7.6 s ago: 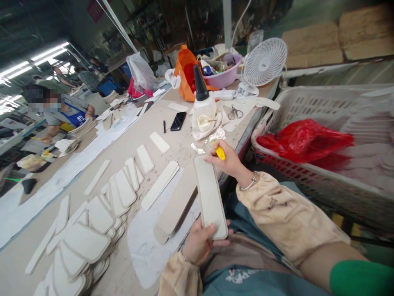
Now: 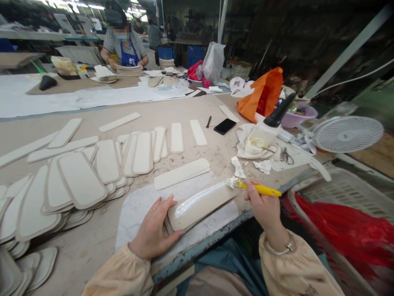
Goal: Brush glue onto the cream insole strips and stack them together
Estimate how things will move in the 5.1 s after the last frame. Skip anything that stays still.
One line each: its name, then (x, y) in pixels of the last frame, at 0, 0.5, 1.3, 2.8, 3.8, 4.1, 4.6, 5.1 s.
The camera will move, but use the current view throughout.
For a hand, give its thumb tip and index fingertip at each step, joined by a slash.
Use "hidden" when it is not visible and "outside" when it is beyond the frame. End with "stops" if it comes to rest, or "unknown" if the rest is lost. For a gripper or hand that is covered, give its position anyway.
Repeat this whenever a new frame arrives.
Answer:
yellow-handled glue brush: (254, 187) (205, 213) (257, 188) (263, 187) (237, 200) (202, 215) (241, 194) (269, 188)
right hand: (248, 184)/(245, 190) (200, 207)/(199, 216) (252, 183)/(250, 189) (257, 181)/(252, 182) (233, 195)/(226, 196) (197, 213)/(191, 214) (236, 190)/(232, 192) (263, 183)/(257, 185)

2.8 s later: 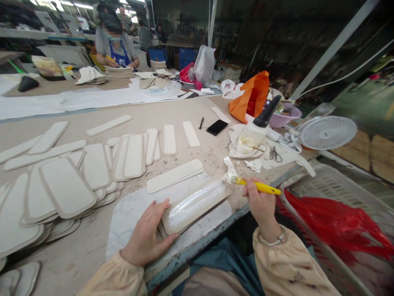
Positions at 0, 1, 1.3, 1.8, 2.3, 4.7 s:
yellow-handled glue brush: (252, 185) (228, 200) (194, 216) (232, 193) (257, 186) (286, 185)
right hand: (247, 180)/(242, 181) (224, 195)/(218, 197) (189, 215)/(184, 217) (227, 190)/(224, 191) (252, 181)/(246, 183) (296, 179)/(278, 178)

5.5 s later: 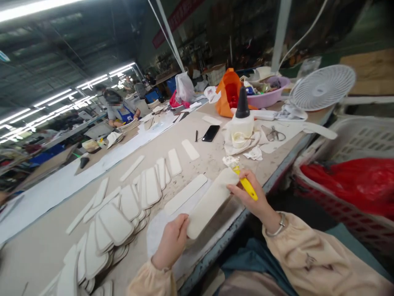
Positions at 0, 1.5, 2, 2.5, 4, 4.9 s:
yellow-handled glue brush: (244, 182) (232, 186) (235, 181) (234, 182) (217, 200) (229, 186)
beige insole base: (200, 222) (200, 222) (200, 222) (200, 222) (200, 222) (205, 212)
cream insole strip: (212, 202) (207, 208) (205, 212) (204, 212) (201, 214) (204, 209)
left hand: (189, 220)/(192, 225) (180, 245)/(187, 235) (180, 245)/(186, 236) (180, 245)/(186, 236) (181, 244)/(187, 237) (189, 225)/(184, 219)
right hand: (230, 186)/(240, 180) (220, 191)/(229, 186) (226, 183)/(232, 181) (228, 184)/(231, 183) (211, 211)/(212, 204) (224, 192)/(224, 187)

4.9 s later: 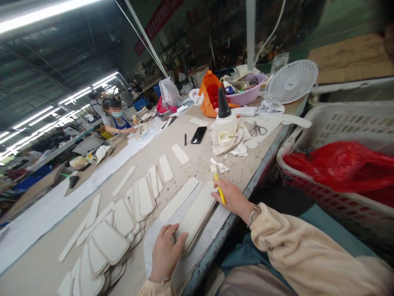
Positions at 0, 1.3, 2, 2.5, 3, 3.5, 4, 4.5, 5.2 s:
yellow-handled glue brush: (219, 186) (220, 187) (220, 198) (223, 189) (222, 190) (224, 186) (224, 185) (225, 187) (223, 191)
beige insole base: (198, 215) (195, 214) (195, 205) (200, 199) (200, 199) (180, 202) (183, 202) (184, 203) (185, 204)
cream insole strip: (198, 212) (194, 209) (199, 200) (202, 194) (202, 195) (182, 200) (184, 200) stops
left hand: (183, 231)/(179, 226) (180, 235)/(173, 233) (182, 195)/(176, 190) (191, 192)/(187, 184) (190, 192)/(187, 183) (150, 201)/(147, 192) (164, 204)/(161, 195) (162, 205)/(159, 198) (172, 206)/(165, 198)
right hand: (215, 193)/(213, 188) (214, 194)/(215, 188) (206, 202)/(216, 199) (206, 197)/(218, 189) (207, 198)/(217, 190) (213, 198)/(221, 188) (212, 194)/(222, 187) (211, 196)/(221, 188) (210, 198)/(219, 190)

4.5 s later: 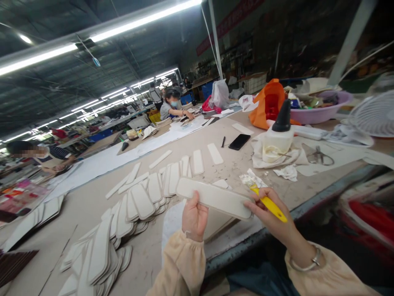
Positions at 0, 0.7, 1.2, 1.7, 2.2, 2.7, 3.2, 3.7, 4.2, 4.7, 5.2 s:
yellow-handled glue brush: (266, 201) (262, 204) (263, 199) (264, 202) (265, 196) (264, 190) (266, 206) (226, 214) (229, 205) (253, 197) (218, 227)
beige insole base: (214, 198) (215, 199) (212, 193) (216, 189) (210, 161) (215, 154) stops
cream insole strip: (214, 197) (215, 198) (211, 192) (216, 189) (210, 161) (215, 153) stops
left hand: (196, 191)/(194, 184) (205, 195)/(199, 185) (206, 190)/(201, 179) (208, 182)/(205, 174) (209, 146)/(209, 146) (209, 146)/(207, 145) (200, 231)/(200, 222) (204, 241)/(203, 233) stops
right hand: (247, 203)/(260, 200) (245, 204)/(257, 201) (249, 201)/(258, 200) (250, 201)/(258, 200) (255, 198)/(261, 201) (254, 198)/(257, 195) (259, 203)/(252, 199) (221, 210)/(221, 216) (224, 200)/(226, 207) (246, 197)/(245, 194) (214, 225)/(214, 230)

